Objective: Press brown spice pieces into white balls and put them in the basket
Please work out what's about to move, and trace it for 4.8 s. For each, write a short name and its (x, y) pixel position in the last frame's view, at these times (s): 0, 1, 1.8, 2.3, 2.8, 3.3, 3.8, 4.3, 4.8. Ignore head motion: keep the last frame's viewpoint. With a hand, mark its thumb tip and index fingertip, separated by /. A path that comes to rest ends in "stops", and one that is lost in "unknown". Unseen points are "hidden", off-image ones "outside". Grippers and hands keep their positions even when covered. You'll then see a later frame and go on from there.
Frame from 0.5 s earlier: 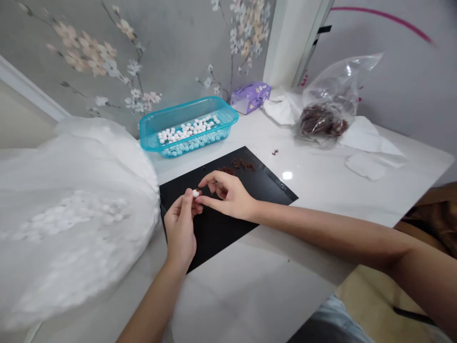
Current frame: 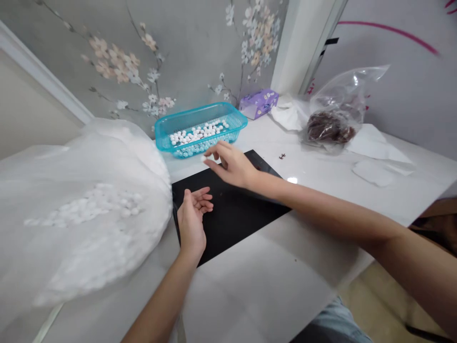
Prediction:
small white ball: hidden hidden (208, 192) (210, 189) (211, 190) (211, 189) (214, 189) (219, 190) (220, 191)
left hand: (187, 188)/(207, 190) (197, 195)/(202, 195) (201, 189)/(206, 188) (209, 189)/(209, 189) (209, 188)/(209, 188) (210, 188)/(210, 189) (214, 189)/(213, 186) (221, 193)/(216, 188) (221, 195)/(216, 190)
right hand: (205, 161)/(206, 159) (125, 200)/(124, 205) (207, 195)/(207, 194) (245, 174)/(238, 174) (246, 173)/(243, 176) (236, 178)/(236, 179) (227, 183)/(226, 176) (227, 183)/(235, 178) (225, 186)/(236, 180)

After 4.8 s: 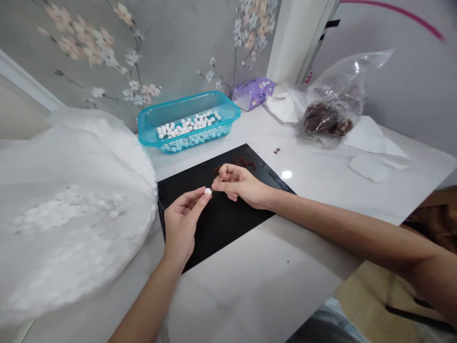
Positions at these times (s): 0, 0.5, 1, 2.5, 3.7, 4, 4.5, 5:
small white ball: (208, 191) (209, 193) (210, 195) (205, 179) hidden hidden hidden hidden
left hand: (209, 196)/(205, 189) (210, 197)/(205, 191) (211, 198)/(206, 192) (205, 193)/(202, 189) (180, 194)/(194, 191) (203, 191)/(206, 189) (207, 193)/(205, 191) (211, 196)/(207, 190)
right hand: (213, 186)/(226, 179) (213, 188)/(228, 184) (213, 194)/(227, 185) (208, 171)/(212, 176) (146, 203)/(143, 197) (210, 194)/(206, 191) (234, 170)/(232, 172) (223, 176)/(224, 178)

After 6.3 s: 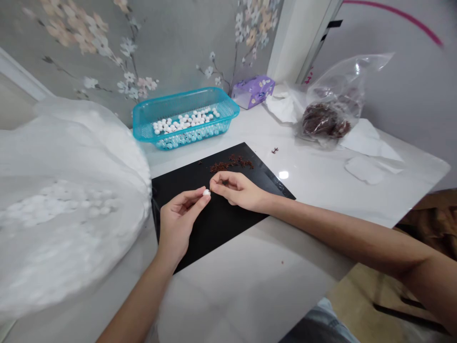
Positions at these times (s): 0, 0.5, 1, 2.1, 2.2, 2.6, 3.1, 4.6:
right hand: (207, 186)/(213, 192) (206, 191)/(213, 193) (205, 192)/(214, 194) (209, 193)/(219, 196) (208, 193)/(219, 195) (211, 189)/(213, 189) (212, 197)/(216, 195) (217, 197)/(214, 197)

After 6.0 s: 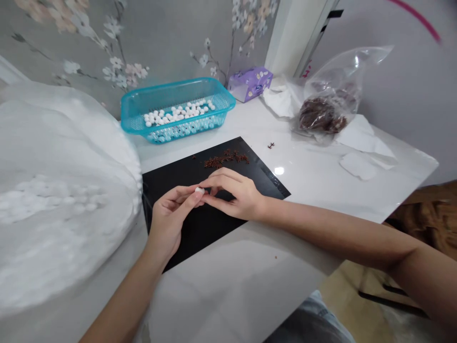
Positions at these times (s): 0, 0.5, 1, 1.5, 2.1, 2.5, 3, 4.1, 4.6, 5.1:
left hand: (201, 192)/(199, 191) (202, 195)/(201, 192) (198, 188)/(200, 187) (201, 192)/(201, 192) (203, 195)/(201, 191) (199, 189)/(202, 191) (203, 194)/(202, 188) (177, 185)/(202, 189) (181, 196)/(187, 195) (185, 198)/(185, 188)
right hand: (205, 200)/(202, 190) (206, 199)/(209, 204) (204, 197)/(204, 184) (206, 197)/(205, 195) (205, 199)/(211, 199) (204, 196)/(199, 184) (206, 196)/(205, 192) (180, 112)/(178, 112) (75, 203)/(62, 206) (56, 216)/(60, 208)

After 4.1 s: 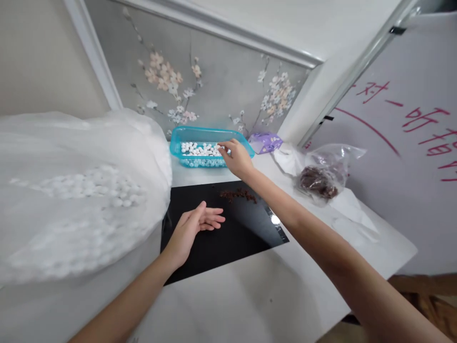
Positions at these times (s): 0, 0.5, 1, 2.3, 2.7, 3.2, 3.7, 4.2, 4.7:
small white ball: hidden hidden hidden (206, 204) (208, 206) (213, 206) stops
left hand: (208, 202)/(223, 211) (205, 212)/(208, 213) (208, 214)/(208, 207) (209, 205)/(207, 203) (211, 207)/(208, 202) (215, 210)/(212, 202) (215, 211)/(212, 208) stops
right hand: (220, 150)/(217, 150) (127, 193)/(119, 192) (116, 199)/(120, 194) (215, 183)/(214, 186) (223, 209)/(223, 214) (224, 208)/(221, 211) (221, 215)/(215, 217) (223, 213)/(218, 214) (224, 211)/(221, 212)

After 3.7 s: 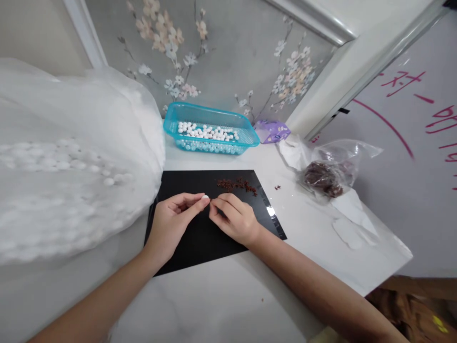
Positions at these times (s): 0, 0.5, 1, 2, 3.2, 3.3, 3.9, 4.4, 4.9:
small white ball: (206, 197) (206, 197) (209, 199) (208, 197) (208, 197) (209, 197) (218, 155) (224, 128) hidden
left hand: (208, 202)/(205, 198) (209, 202)/(205, 196) (210, 204)/(207, 198) (208, 202)/(206, 198) (207, 196)/(210, 197) (207, 197)/(210, 199) (209, 204)/(208, 202) (197, 191)/(199, 183) (197, 201)/(201, 191)
right hand: (215, 207)/(208, 208) (218, 205)/(212, 206) (218, 202)/(214, 203) (212, 206)/(210, 200) (212, 204)/(212, 196) (211, 204)/(210, 195) (211, 207)/(206, 202) (225, 131)/(223, 126) (125, 182)/(122, 188)

